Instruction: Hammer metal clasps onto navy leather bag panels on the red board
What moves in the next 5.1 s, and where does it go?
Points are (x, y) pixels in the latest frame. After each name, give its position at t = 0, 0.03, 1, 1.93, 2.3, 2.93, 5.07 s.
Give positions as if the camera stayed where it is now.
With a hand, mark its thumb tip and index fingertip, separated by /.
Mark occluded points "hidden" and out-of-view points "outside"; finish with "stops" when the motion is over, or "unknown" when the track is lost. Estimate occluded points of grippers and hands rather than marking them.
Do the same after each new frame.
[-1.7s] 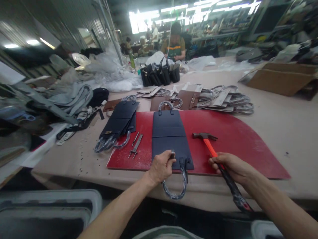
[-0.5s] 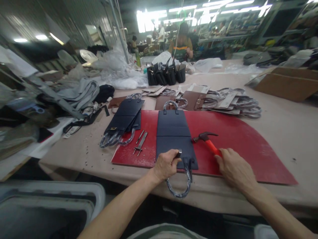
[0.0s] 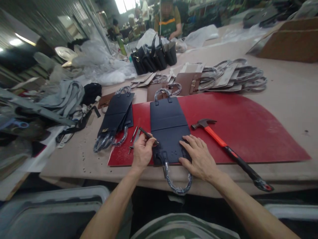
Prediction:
claw hammer with red and black handle: (223, 144) (223, 144) (223, 144) (223, 144) (223, 144) (223, 144) (220, 138)
thin round hole punch: (134, 134) (134, 134) (133, 132) (158, 138) (164, 143) (169, 146) (174, 146)
left hand: (154, 138)/(154, 137) (153, 138)/(152, 137) (128, 133)/(130, 134) (161, 140)/(159, 136) (168, 145)/(170, 146) (172, 149)/(175, 149) (175, 151)/(178, 153)
right hand: (182, 157)/(180, 143) (182, 157)/(181, 143) (181, 153)/(181, 141) (181, 156)/(180, 142) (181, 156)/(180, 142) (181, 156)/(180, 142) (210, 140)/(209, 134)

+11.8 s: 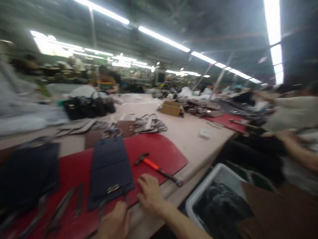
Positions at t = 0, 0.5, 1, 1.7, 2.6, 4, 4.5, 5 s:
claw hammer with red and black handle: (157, 168) (157, 168) (157, 168) (157, 168) (157, 168) (164, 164) stops
navy leather bag panel with handles: (110, 169) (112, 165) (113, 166) (110, 167) (111, 167) (118, 169) (122, 166) (119, 167)
two-pronged steel punch: (61, 211) (61, 211) (61, 211) (61, 211) (68, 198) (90, 192) (103, 186) (105, 187)
right hand: (141, 195)/(140, 181) (139, 189)/(136, 180) (131, 188)/(129, 180) (121, 189)/(120, 186) (121, 190)/(119, 187) (167, 166)/(168, 167) (143, 199)/(143, 195) (145, 197)/(138, 201)

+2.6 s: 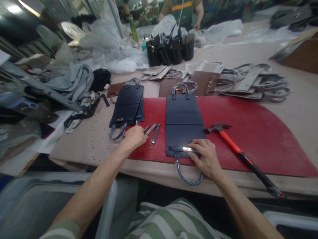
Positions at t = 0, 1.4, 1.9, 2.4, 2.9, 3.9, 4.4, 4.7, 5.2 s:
claw hammer with red and black handle: (238, 151) (256, 156) (258, 153) stops
navy leather bag panel with handles: (184, 125) (191, 130) (196, 130) (196, 131) (195, 132) (199, 131) (200, 132) (197, 131) (194, 133)
two-pronged steel punch: (150, 131) (164, 137) (174, 138) (175, 140) (171, 142) (172, 144) (170, 141) (168, 143) (171, 144)
left hand: (147, 137)/(143, 138) (177, 142)/(172, 140) (184, 144)/(181, 144) (182, 149)/(182, 147) (180, 152)/(180, 149) (183, 151)/(184, 147) (180, 147)/(180, 145) (178, 149)/(179, 146) (179, 151)/(182, 148)
right hand: (189, 151)/(187, 146) (265, 162)/(266, 164) (213, 176)/(211, 169) (221, 180)/(207, 174) (191, 170)/(191, 174) (190, 165)/(186, 163) (187, 167)/(183, 168) (186, 167)/(182, 170) (185, 164)/(183, 168)

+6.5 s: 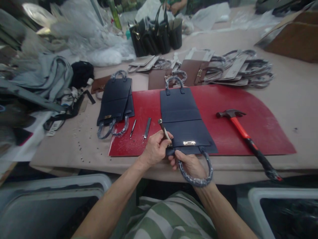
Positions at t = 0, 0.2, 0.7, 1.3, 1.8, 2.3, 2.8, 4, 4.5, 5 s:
claw hammer with red and black handle: (246, 137) (246, 137) (246, 137) (245, 140) (258, 139) (309, 162) (248, 146) (242, 146) stops
two-pronged steel punch: (165, 131) (166, 129) (170, 139) (171, 138) (174, 137) (173, 137) (173, 136) (160, 132) (190, 127) (186, 126)
left hand: (168, 139)/(172, 138) (169, 138)/(172, 137) (170, 145)/(174, 143) (171, 146)/(175, 144) (171, 146)/(175, 145) (171, 146)/(175, 145) (171, 146)/(174, 146) (171, 135)/(170, 132) (200, 135)/(200, 133) (196, 132)/(195, 131)
right hand: (175, 151)/(171, 156) (175, 148)/(171, 150) (185, 175)/(183, 176) (245, 140)/(254, 144) (246, 136)/(244, 147) (241, 164)/(243, 170) (242, 144)/(244, 150) (198, 160)/(198, 159) (204, 150)/(200, 147) (201, 149)/(196, 147)

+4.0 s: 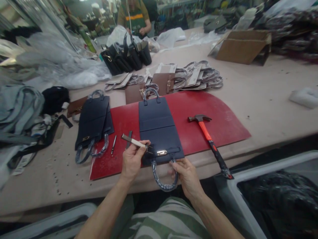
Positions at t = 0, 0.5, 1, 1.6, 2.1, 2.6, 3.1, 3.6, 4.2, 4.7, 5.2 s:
claw hammer with red and black handle: (210, 141) (210, 141) (210, 141) (210, 141) (210, 141) (210, 141) (210, 141) (211, 142) (236, 135) (219, 137) (208, 139)
two-pronged steel punch: (136, 143) (161, 133) (158, 133) (161, 134) (160, 133) (163, 135) (172, 142) stops
left hand: (146, 144)/(147, 141) (170, 139)/(171, 136) (166, 137)/(168, 135) (167, 139)/(170, 136) (167, 139)/(169, 137) (168, 142)/(171, 139) (172, 148)/(175, 146) (173, 149)/(175, 149) (173, 149)/(174, 151) stops
right hand: (172, 162)/(175, 160) (175, 151)/(175, 149) (173, 150)/(171, 150) (171, 151)/(170, 151) (171, 151)/(173, 157) (169, 152)/(172, 159) (174, 159)/(174, 165) (211, 147)/(215, 145) (223, 135)/(225, 146) unknown

